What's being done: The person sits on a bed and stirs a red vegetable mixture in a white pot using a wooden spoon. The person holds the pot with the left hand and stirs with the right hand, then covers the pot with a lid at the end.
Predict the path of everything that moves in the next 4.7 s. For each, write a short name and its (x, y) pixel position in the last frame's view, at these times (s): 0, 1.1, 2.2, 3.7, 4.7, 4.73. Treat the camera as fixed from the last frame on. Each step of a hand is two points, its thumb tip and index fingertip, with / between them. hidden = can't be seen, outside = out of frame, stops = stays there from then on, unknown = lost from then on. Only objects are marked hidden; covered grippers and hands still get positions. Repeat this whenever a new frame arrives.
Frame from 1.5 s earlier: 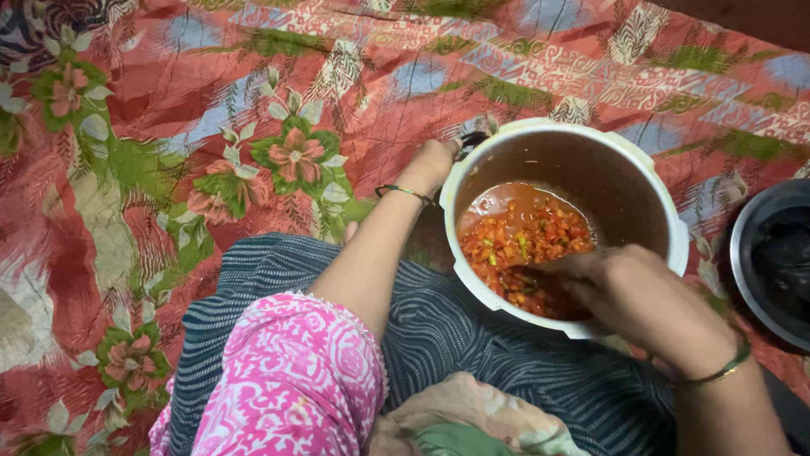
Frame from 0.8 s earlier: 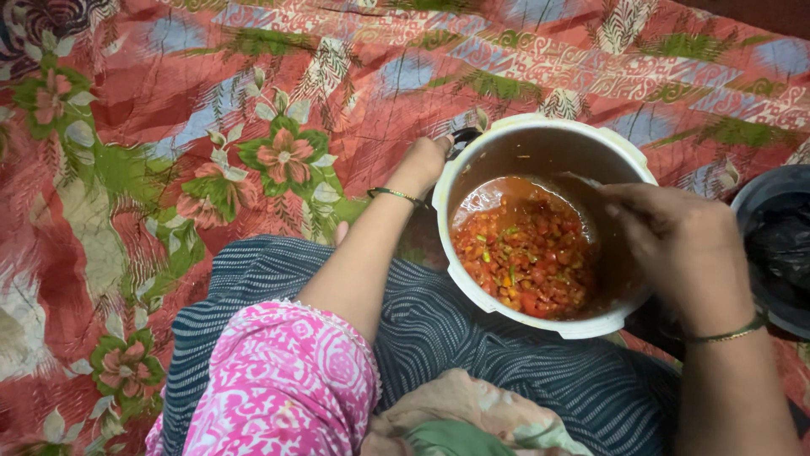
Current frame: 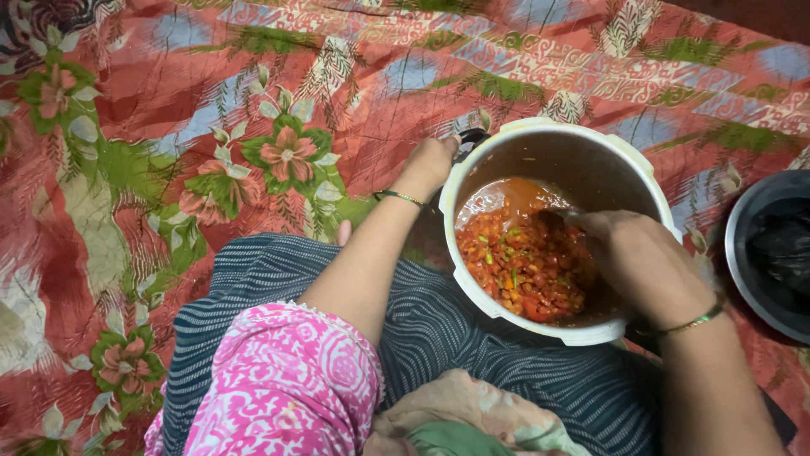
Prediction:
white-rimmed pressure cooker pot: (558, 231) (545, 239) (547, 244) (554, 247) stops
slotted metal spatula: (561, 218) (599, 210) (591, 239) (614, 302) stops
left hand: (458, 137)/(446, 158) (453, 121)/(443, 134) (462, 145)/(467, 147) (442, 336)/(467, 313) outside/(476, 350) outside/(476, 351)
right hand: (589, 240)/(572, 216) (620, 216)/(614, 199) (596, 234)/(599, 242) (662, 308)/(656, 296) (656, 320)/(654, 316) (656, 320)/(653, 316)

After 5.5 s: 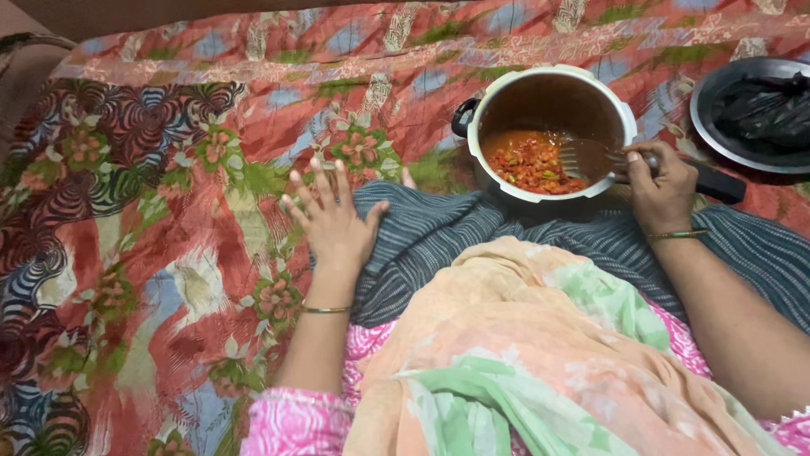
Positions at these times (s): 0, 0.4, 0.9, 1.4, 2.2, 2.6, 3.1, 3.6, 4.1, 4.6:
white-rimmed pressure cooker pot: (552, 133) (552, 133) (552, 133) (552, 133) (552, 133) (552, 133) (528, 129) stops
slotted metal spatula: (602, 158) (605, 162) (607, 164) (611, 161) (635, 132) (507, 153) (560, 109) (569, 98) (574, 104) (546, 108)
left hand: (385, 204)/(334, 163) (422, 140)/(368, 85) (420, 179)/(384, 143) (472, 176)/(430, 111) (412, 151)/(418, 146) (429, 133)/(422, 135) (433, 130)/(443, 136) (428, 130)/(435, 135) stops
right hand: (633, 152)/(630, 154) (637, 157)/(630, 154) (635, 154)/(630, 152) (650, 155)/(643, 151) (660, 135)/(666, 125) (511, 165)/(514, 159) (568, 103)/(565, 97) (572, 94)/(572, 86) (583, 97)/(582, 90) (556, 102)/(555, 96)

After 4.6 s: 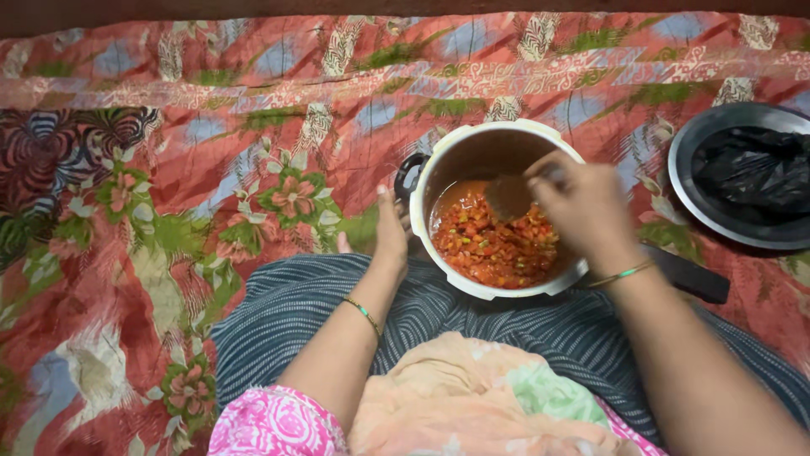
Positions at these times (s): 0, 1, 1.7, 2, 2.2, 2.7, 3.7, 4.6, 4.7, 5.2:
slotted metal spatula: (523, 190) (499, 208) (503, 213) (542, 186) (521, 200) (505, 209) (494, 208) (489, 214) (506, 205) (528, 189)
left hand: (380, 193)/(396, 190) (380, 194)/(399, 197) (379, 196)/(398, 200) (381, 196)/(397, 199) (381, 196)/(400, 198) (382, 196)/(403, 200) (381, 196)/(415, 202) (386, 196)/(414, 199) (385, 197)/(414, 197) (381, 197)/(404, 201)
right hand: (535, 186)/(534, 175) (508, 198)/(508, 189) (512, 197)/(514, 191) (558, 172)/(558, 164) (531, 189)/(530, 183) (515, 194)/(514, 187) (497, 201)/(499, 191) (494, 211)/(494, 202) (513, 196)/(512, 187) (535, 193)/(533, 184)

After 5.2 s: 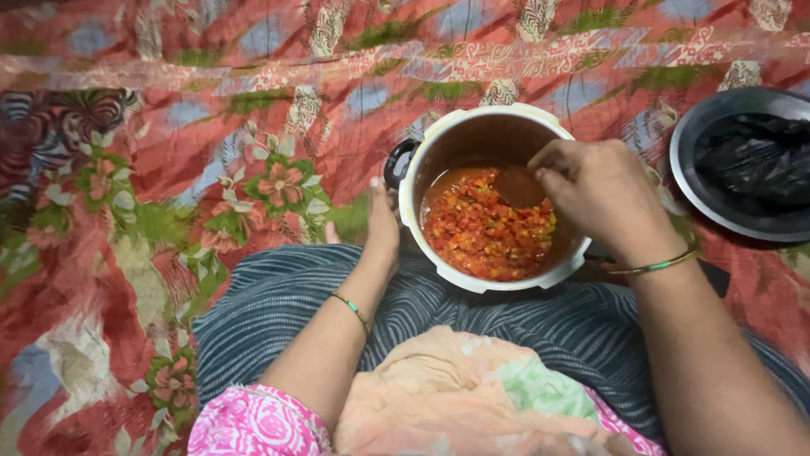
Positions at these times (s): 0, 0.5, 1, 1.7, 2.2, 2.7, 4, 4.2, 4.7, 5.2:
slotted metal spatula: (529, 181) (535, 182) (510, 215) (534, 190) (558, 163) (540, 175) (518, 197) (500, 229) (507, 227) (508, 224)
right hand: (536, 185)/(534, 176) (555, 182)/(550, 173) (523, 200)/(520, 193) (554, 183)/(544, 175) (576, 158)/(567, 150) (556, 175)/(550, 163) (553, 207)/(533, 196) (510, 230)/(499, 226) (530, 225)/(510, 219) (537, 223)/(515, 217)

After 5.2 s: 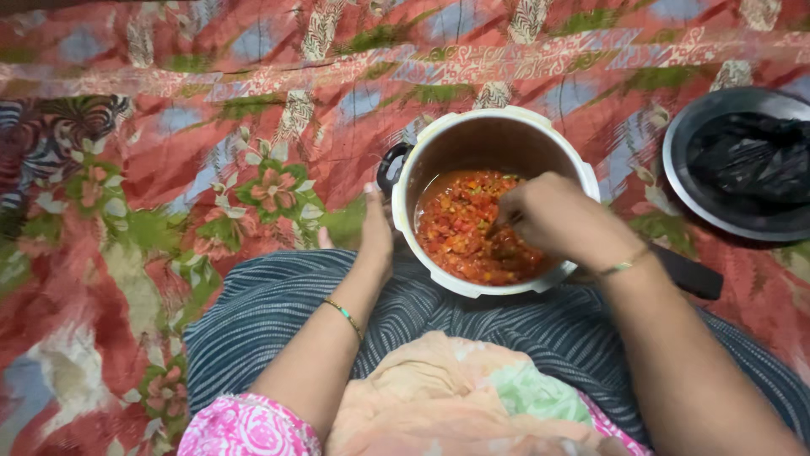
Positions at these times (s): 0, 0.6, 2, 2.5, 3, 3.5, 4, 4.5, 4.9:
white-rimmed pressure cooker pot: (495, 201) (495, 200) (480, 202) (476, 206) (482, 215) (481, 205) stops
slotted metal spatula: (496, 227) (491, 200) (472, 193) (484, 190) (476, 189) (504, 166) (496, 184) (527, 171) (533, 207)
left hand: (367, 191)/(398, 196) (372, 186)/(408, 203) (366, 185)/(398, 194) (363, 188)/(395, 190) (365, 195)/(396, 194) (367, 189)/(396, 193) (376, 188)/(386, 185) (383, 186)/(400, 184) (387, 186)/(403, 190)
right hand: (525, 224)/(503, 219) (523, 218)/(506, 207) (495, 210)/(482, 207) (510, 210)/(494, 203) (497, 210)/(487, 195) (520, 177)/(514, 168) (519, 191)/(513, 180) (530, 163)/(525, 154) (535, 175)/(542, 177)

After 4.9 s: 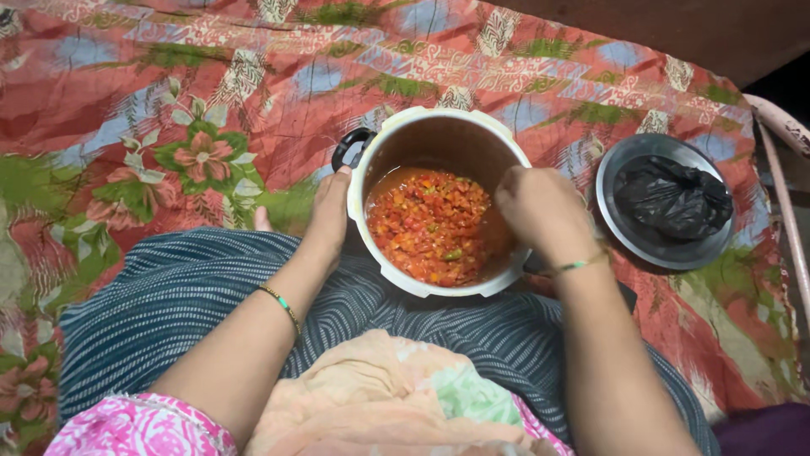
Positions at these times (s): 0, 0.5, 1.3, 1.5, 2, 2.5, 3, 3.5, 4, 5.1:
slotted metal spatula: (497, 215) (459, 229) (458, 226) (466, 210) (467, 192) (470, 179) (470, 184) (459, 207) (454, 207) (492, 178)
left hand: (345, 170)/(358, 177) (343, 165)/(357, 177) (347, 162)/(359, 180) (343, 161)/(357, 178) (345, 164)/(359, 176) (345, 166)/(361, 177) (345, 165)/(360, 177) (347, 165)/(362, 180) (339, 162)/(356, 169) (315, 164)/(341, 173)
right hand: (506, 185)/(510, 187) (458, 207)/(460, 204) (459, 204)/(458, 202) (479, 191)/(473, 186) (483, 186)/(478, 177) (488, 180)/(484, 175) (489, 182)/(483, 175) (466, 192)/(462, 189) (460, 193)/(460, 188) (521, 179)/(512, 167)

